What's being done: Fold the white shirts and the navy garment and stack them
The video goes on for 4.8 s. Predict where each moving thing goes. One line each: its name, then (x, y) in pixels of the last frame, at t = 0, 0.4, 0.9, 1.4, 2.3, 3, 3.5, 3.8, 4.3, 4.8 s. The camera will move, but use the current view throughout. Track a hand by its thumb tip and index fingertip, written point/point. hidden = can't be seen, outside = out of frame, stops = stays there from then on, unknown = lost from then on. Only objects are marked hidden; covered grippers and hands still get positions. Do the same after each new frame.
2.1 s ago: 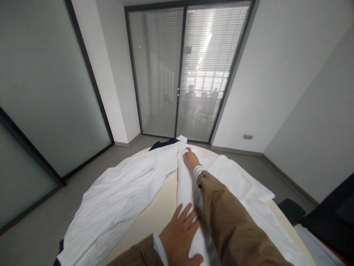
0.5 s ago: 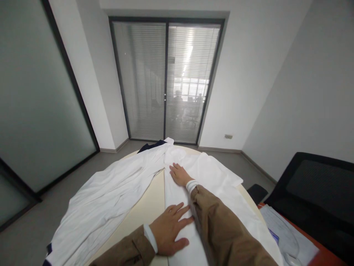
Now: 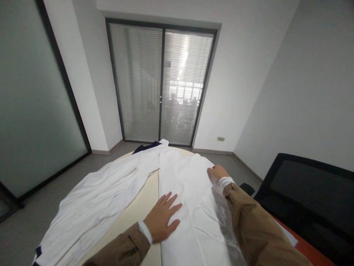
white shirt: (189, 207) (192, 209) (186, 209) (175, 211) (182, 203) (179, 201) (179, 209) (180, 207) (176, 207) (182, 204)
left hand: (177, 222)/(183, 206) (175, 223)/(182, 208) (174, 220)/(180, 206) (154, 212)/(165, 205) (197, 249)/(209, 222) (184, 233)/(189, 236) (203, 260)/(189, 252) outside outside (184, 237)/(191, 243)

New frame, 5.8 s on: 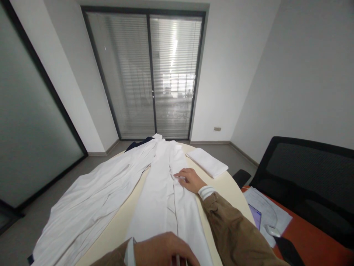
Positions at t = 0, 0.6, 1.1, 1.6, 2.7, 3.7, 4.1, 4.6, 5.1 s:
white shirt: (169, 202) (169, 201) (170, 202) (174, 204) (166, 202) (177, 197) (176, 188) (170, 184) (169, 179)
left hand: outside (170, 253)/(189, 233) (175, 258)/(189, 230) (177, 220)/(175, 199) outside/(199, 235) (179, 230)/(188, 205) (179, 224)/(184, 196) (180, 222)/(183, 193) (180, 219)/(180, 191)
right hand: (180, 180)/(174, 176) (176, 178)/(173, 178) (174, 177)/(175, 179) (175, 176)/(176, 177) (170, 193)/(169, 175) (178, 173)/(176, 170) (183, 156)/(183, 154) (183, 149)/(182, 149) (177, 155)/(179, 153)

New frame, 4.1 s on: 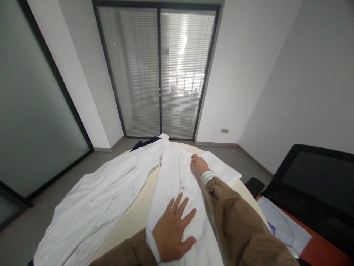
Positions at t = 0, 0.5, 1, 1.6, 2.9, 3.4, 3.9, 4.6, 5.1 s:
white shirt: (185, 197) (178, 191) (178, 187) (186, 225) (182, 212) (184, 214) (186, 214) (192, 230) (191, 223)
left hand: (192, 244)/(197, 211) (193, 241)/(195, 206) (192, 238)/(192, 203) (187, 221)/(190, 206) (164, 180)/(161, 180) (167, 174)/(162, 176) (163, 172)/(162, 172) (166, 198)/(169, 192) (171, 192)/(170, 183)
right hand: (193, 161)/(192, 158) (192, 152)/(192, 152) (187, 159)/(188, 156) (180, 186)/(182, 174) unknown

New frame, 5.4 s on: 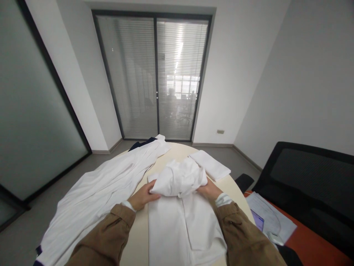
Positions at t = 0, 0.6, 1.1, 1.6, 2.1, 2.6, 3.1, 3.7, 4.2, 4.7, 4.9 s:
white shirt: (180, 207) (181, 204) (180, 202) (177, 194) (176, 195) (176, 195) (177, 196) (176, 201) (176, 202) (178, 205) (177, 205)
left hand: (161, 195)/(165, 183) (162, 194)/(164, 182) (164, 205)/(168, 187) (161, 192)/(163, 181) (163, 198)/(164, 184) (165, 195)/(167, 187) (157, 192)/(161, 192) (158, 190)/(154, 183) (155, 191)/(154, 184) (158, 206)/(163, 194) (159, 198)/(161, 187)

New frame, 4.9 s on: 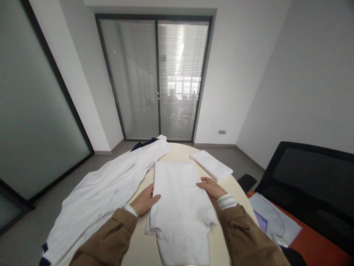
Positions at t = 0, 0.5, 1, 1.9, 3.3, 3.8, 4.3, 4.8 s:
white shirt: (180, 204) (178, 202) (179, 202) (180, 218) (180, 219) (179, 218) (181, 210) (177, 205)
left hand: (162, 197)/(164, 186) (160, 197)/(157, 175) (151, 224)/(159, 205) (158, 198)/(157, 181) (155, 181)/(151, 184) (157, 175)/(157, 171) (164, 183)/(155, 168) (159, 179)/(156, 168)
right hand: (195, 183)/(197, 181) (194, 185)/(197, 174) (195, 185)/(198, 178) (196, 184)/(195, 182) (198, 179)/(198, 179) (195, 172)/(192, 169) (196, 172)/(195, 166) (192, 180)/(191, 172)

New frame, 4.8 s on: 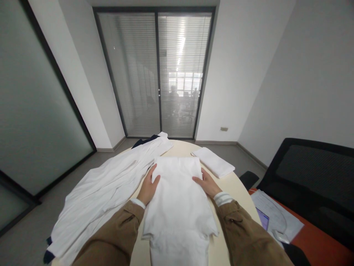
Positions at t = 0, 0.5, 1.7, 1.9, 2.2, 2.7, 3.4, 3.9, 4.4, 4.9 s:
white shirt: (178, 202) (176, 194) (178, 192) (178, 192) (178, 192) (178, 191) (180, 188) (181, 186) stops
left hand: (160, 176)/(157, 165) (156, 176)/(157, 172) (171, 216)/(175, 189) (171, 215)/(174, 188) (166, 210)/(169, 188) (157, 192)/(152, 186) (167, 206)/(170, 182) (167, 188)/(167, 185) (165, 184)/(163, 178) (169, 196)/(169, 185)
right hand: (193, 177)/(192, 169) (194, 182)/(194, 163) (176, 195)/(171, 183) (181, 197)/(182, 182) (187, 198)/(186, 183) (198, 187)/(204, 187) (197, 199)/(193, 173) (201, 176)/(195, 176) (199, 190)/(196, 170) (198, 192)/(196, 183)

